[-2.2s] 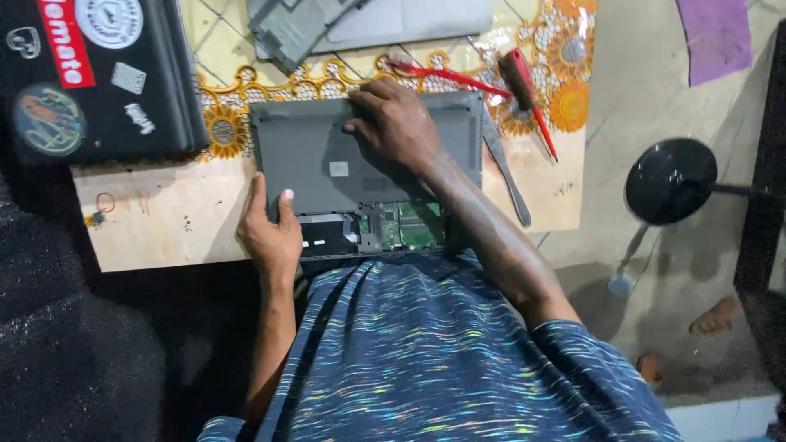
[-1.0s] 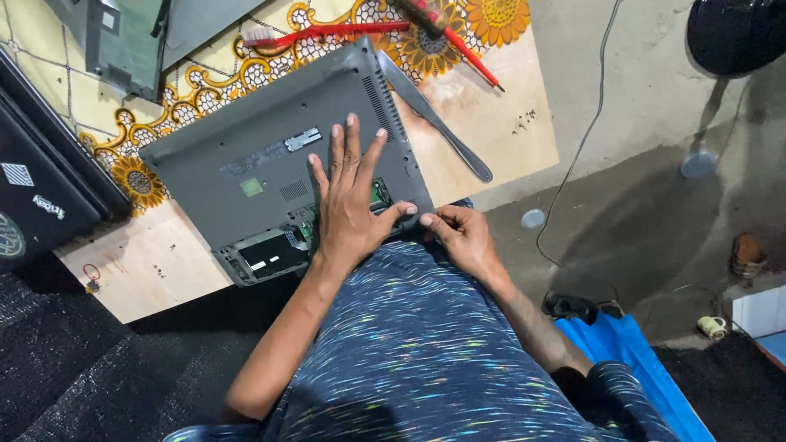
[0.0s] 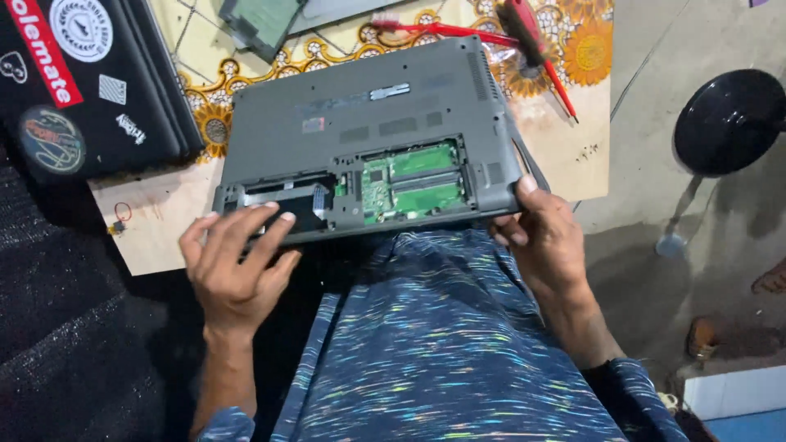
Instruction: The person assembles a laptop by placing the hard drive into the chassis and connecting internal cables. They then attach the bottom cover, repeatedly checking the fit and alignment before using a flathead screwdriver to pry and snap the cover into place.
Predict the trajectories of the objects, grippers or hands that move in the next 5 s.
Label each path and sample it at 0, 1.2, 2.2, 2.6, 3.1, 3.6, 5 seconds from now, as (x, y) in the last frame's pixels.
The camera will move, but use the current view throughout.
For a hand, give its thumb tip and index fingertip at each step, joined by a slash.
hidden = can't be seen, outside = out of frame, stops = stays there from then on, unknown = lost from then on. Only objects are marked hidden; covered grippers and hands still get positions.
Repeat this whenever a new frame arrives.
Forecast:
dark gray laptop: (366, 145) (299, 133) (291, 101) (288, 112) stops
metal butter knife: (526, 157) hidden (509, 137) (523, 140) (502, 268) (523, 269) (462, 267)
left hand: (302, 242)/(296, 217) (258, 202)/(227, 164) (295, 128)/(272, 133) (288, 138)/(277, 140) (270, 159)/(286, 151) (301, 145)/(324, 140) (295, 148)/(325, 143)
right hand: (522, 179)/(496, 208) (369, 182)/(390, 141) (515, 156)/(528, 147) (511, 178)/(527, 151) (516, 312)/(505, 282) (530, 307)/(528, 249) (445, 297)/(468, 239)

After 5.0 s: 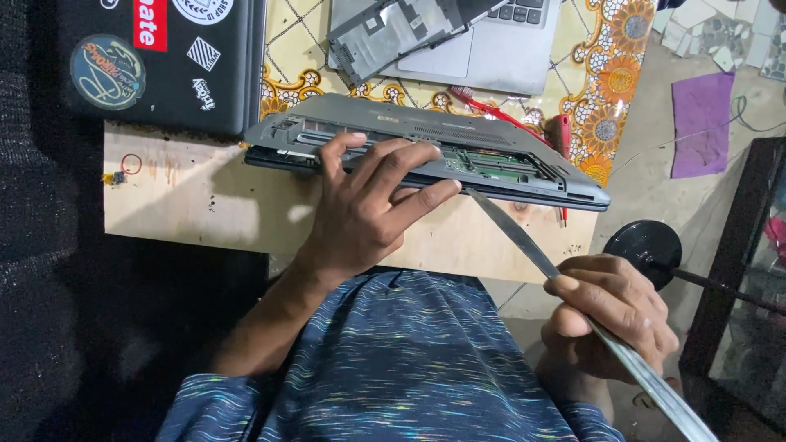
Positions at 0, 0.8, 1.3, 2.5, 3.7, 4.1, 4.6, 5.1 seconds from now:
metal butter knife: (577, 301) (575, 297) (568, 307) (565, 312) (558, 318) (563, 312) stops
left hand: (416, 172)/(457, 177) (420, 176)/(455, 181) (410, 173)/(454, 182) (439, 184)/(453, 185) (441, 185)/(453, 187) (441, 188)/(457, 192) (446, 189)/(456, 190) (448, 195)/(458, 194)
right hand: (558, 320)/(566, 283) (542, 299)/(553, 264) (550, 321)/(556, 286) (537, 319)/(549, 289) (533, 327)/(548, 295) (528, 312)/(541, 280) (534, 318)/(545, 285) (532, 319)/(544, 287)

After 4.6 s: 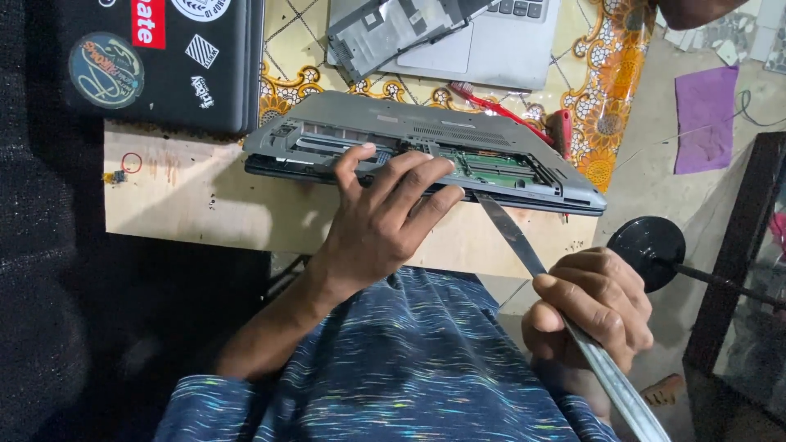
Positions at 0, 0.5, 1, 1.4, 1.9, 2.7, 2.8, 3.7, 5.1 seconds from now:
dark gray laptop: (425, 147) (425, 147) (423, 150) (425, 149) (424, 146) (429, 144) (429, 140) (431, 135) (408, 142)
metal butter knife: (565, 313) (565, 313) (522, 248) (499, 212) (491, 203) (506, 183) (505, 177) (505, 169) (517, 167)
left hand: (445, 185)/(454, 186) (447, 191)/(456, 189) (419, 187)/(447, 181) (404, 186)/(444, 179) (432, 189)/(449, 178) (419, 174)/(429, 144) (390, 170)/(401, 127) (390, 170)/(391, 135) (285, 143)/(269, 109)
right hand: (534, 314)/(545, 280) (532, 315)/(543, 283) (676, 373)/(639, 360) (484, 209)/(504, 190) (499, 187)/(488, 177) (487, 169)/(499, 165) (487, 167)/(500, 165) (489, 159)/(499, 158) (489, 158)/(510, 170)

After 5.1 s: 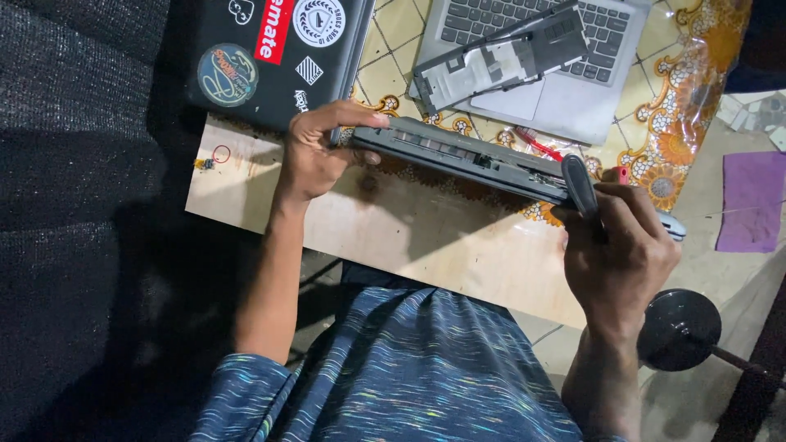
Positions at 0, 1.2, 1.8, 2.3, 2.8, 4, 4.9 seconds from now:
dark gray laptop: (491, 169) (462, 216) (466, 220) (476, 211) (480, 188) (505, 195) (513, 203)
metal butter knife: (587, 206) (474, 304) (561, 238) (577, 226) (577, 196) (641, 203) (638, 222)
left hand: (381, 154)/(379, 124) (361, 229)/(363, 219) (383, 247)/(359, 229) (391, 219)/(370, 204) (443, 160)/(424, 135) (466, 166)/(433, 156) (541, 197)/(509, 179)
right hand: (561, 194)/(580, 208) (477, 302)/(476, 297) (539, 240)/(563, 235) (550, 229)/(578, 218) (562, 200)/(588, 189) (606, 222)/(608, 223) (591, 232)/(610, 215)

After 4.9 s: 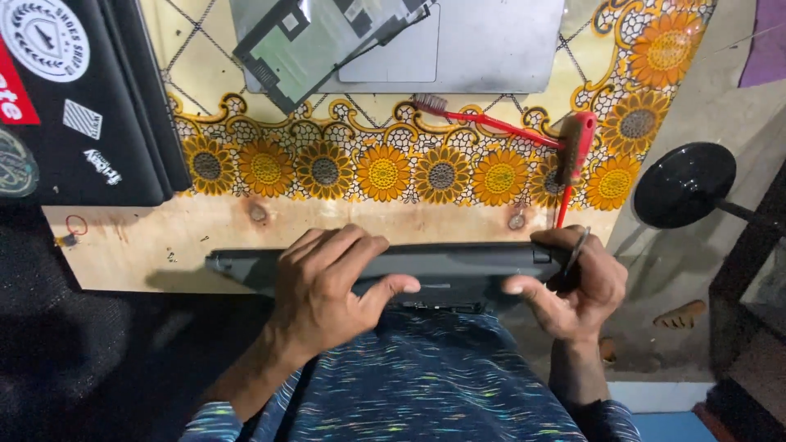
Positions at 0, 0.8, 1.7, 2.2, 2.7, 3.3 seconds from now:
metal butter knife: (572, 258) (554, 202) (517, 193) (521, 204) (557, 220) (525, 218)
left hand: (423, 282)/(384, 252) (330, 245)/(317, 219) (334, 202)/(338, 183) (336, 209)/(338, 188) (338, 206)/(334, 190) (264, 257)/(260, 248)
right hand: (508, 286)/(540, 239) (505, 218)/(528, 187) (481, 198)/(519, 177) (488, 204)/(521, 186) (547, 234)/(568, 216) (524, 221)/(528, 215)

